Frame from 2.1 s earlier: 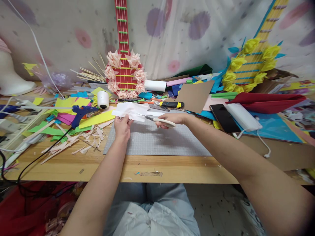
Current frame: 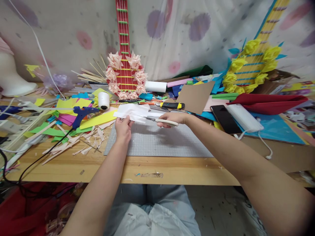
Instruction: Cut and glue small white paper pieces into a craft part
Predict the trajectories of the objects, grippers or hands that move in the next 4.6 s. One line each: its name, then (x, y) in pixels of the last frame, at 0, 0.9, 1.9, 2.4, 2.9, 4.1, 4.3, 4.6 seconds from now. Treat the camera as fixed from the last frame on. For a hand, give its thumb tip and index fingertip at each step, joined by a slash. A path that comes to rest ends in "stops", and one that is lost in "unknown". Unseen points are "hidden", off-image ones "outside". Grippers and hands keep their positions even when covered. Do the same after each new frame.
white-handled scissors: (159, 121) (155, 121) (156, 120) (156, 120) (155, 119) (156, 120) (165, 119) (167, 104)
white paper piece: (132, 113) (133, 113) (134, 114) (134, 113) (134, 113) (133, 113) (133, 113) (140, 116)
left hand: (130, 115)/(126, 111) (130, 116)/(127, 112) (133, 117)/(130, 115) (136, 116)/(132, 113) (135, 116)/(131, 114) (135, 116)/(131, 114) (136, 116)/(132, 113) (141, 118)/(138, 114)
right hand: (157, 126)/(161, 127) (154, 128)/(160, 127) (155, 127)/(161, 126) (154, 126)/(159, 127) (152, 125)/(157, 127) (155, 126)/(160, 127) (164, 124)/(168, 127) (162, 111)/(165, 114)

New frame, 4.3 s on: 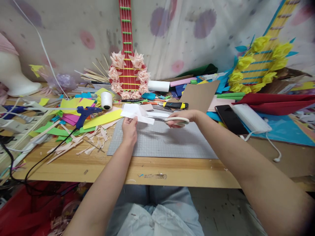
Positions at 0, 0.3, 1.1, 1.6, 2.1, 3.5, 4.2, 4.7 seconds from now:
white-handled scissors: (169, 119) (171, 104) (151, 114) (150, 114) (151, 114) hidden (166, 122) (166, 121)
white paper piece: (136, 113) (143, 116) (142, 115) (142, 115) (142, 116) (139, 115) stops
left hand: (139, 116)/(135, 113) (144, 118)/(141, 114) (145, 119)/(142, 114) (138, 116)/(139, 115) (139, 115)/(139, 114) (141, 117)/(136, 112) stops
right hand: (168, 125)/(172, 127) (166, 112)/(168, 115) (146, 122)/(148, 118) (148, 123)/(150, 120) (148, 123)/(150, 118) unknown

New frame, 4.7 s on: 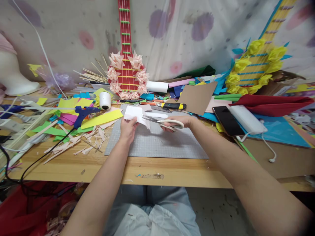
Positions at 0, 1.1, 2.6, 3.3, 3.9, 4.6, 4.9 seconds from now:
white-handled scissors: (163, 122) (156, 121) (156, 121) (155, 121) (155, 121) (152, 107) (146, 114)
right hand: (164, 125)/(164, 131) (154, 126)/(158, 129) (154, 127)/(158, 128) (153, 126)/(158, 127) (154, 127)/(158, 126) (146, 117)/(149, 115) (141, 118)/(144, 115)

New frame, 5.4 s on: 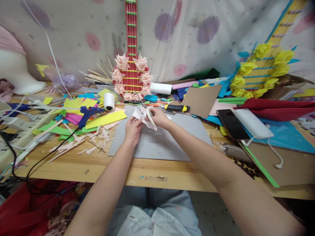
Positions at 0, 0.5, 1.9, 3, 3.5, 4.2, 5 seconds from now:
white-handled scissors: (149, 115) (147, 115) (162, 124) (152, 122) (152, 122) (152, 123) (150, 121)
left hand: (143, 119)/(138, 116) (139, 117)/(137, 118) (137, 117)/(136, 117) stops
right hand: (145, 120)/(147, 116) (144, 121)/(146, 117) (161, 130)/(166, 132) (148, 127)/(155, 130) (149, 127)/(156, 130) (150, 128)/(157, 130) (145, 126)/(153, 129)

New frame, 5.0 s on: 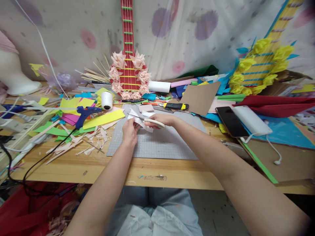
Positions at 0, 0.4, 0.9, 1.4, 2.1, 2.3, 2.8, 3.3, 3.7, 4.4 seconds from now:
white-handled scissors: (148, 120) (148, 120) (173, 120) (190, 122) stops
white paper piece: (138, 119) (138, 119) (125, 121) (125, 122) (123, 125) (123, 126) (127, 126) (131, 123) (133, 124) (136, 126)
white paper offcut: hidden hidden (140, 123) (140, 123) (136, 122) (139, 121) (170, 94) (170, 103) stops
left hand: (135, 118)/(135, 119) (135, 119)/(134, 119) (115, 117)/(113, 115) (114, 118)/(113, 116) (111, 118)/(110, 118) (112, 118)/(111, 117) (116, 117)/(115, 116) (122, 117)/(123, 114) (127, 117)/(128, 115) (125, 117)/(128, 116)
right hand: (144, 125)/(152, 128) (144, 125)/(151, 128) (171, 126)/(177, 125) (192, 124)/(195, 120) (147, 126)/(146, 115) (149, 123)/(147, 118) (176, 100)/(178, 96) (145, 118)/(146, 111) (138, 127)/(138, 121) (143, 126)/(142, 124)

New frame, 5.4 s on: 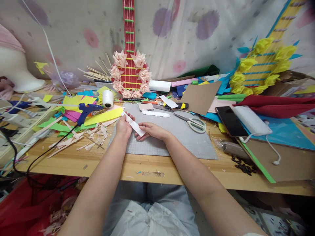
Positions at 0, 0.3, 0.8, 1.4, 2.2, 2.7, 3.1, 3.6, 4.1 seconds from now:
white paper piece: (134, 125) (135, 125) (132, 125) (136, 123) (148, 122) stops
left hand: (126, 115)/(126, 112) (125, 115)/(125, 113) (123, 115)/(123, 114) (129, 116)/(127, 113) (140, 123)/(137, 113) (143, 127)/(141, 114) (139, 123)/(137, 114) (137, 123)/(134, 113) (134, 123)/(134, 113)
right hand: (138, 127)/(136, 129) (141, 124)/(138, 128) (140, 126)/(137, 131) (142, 129)/(142, 130) (159, 121)/(157, 122) stops

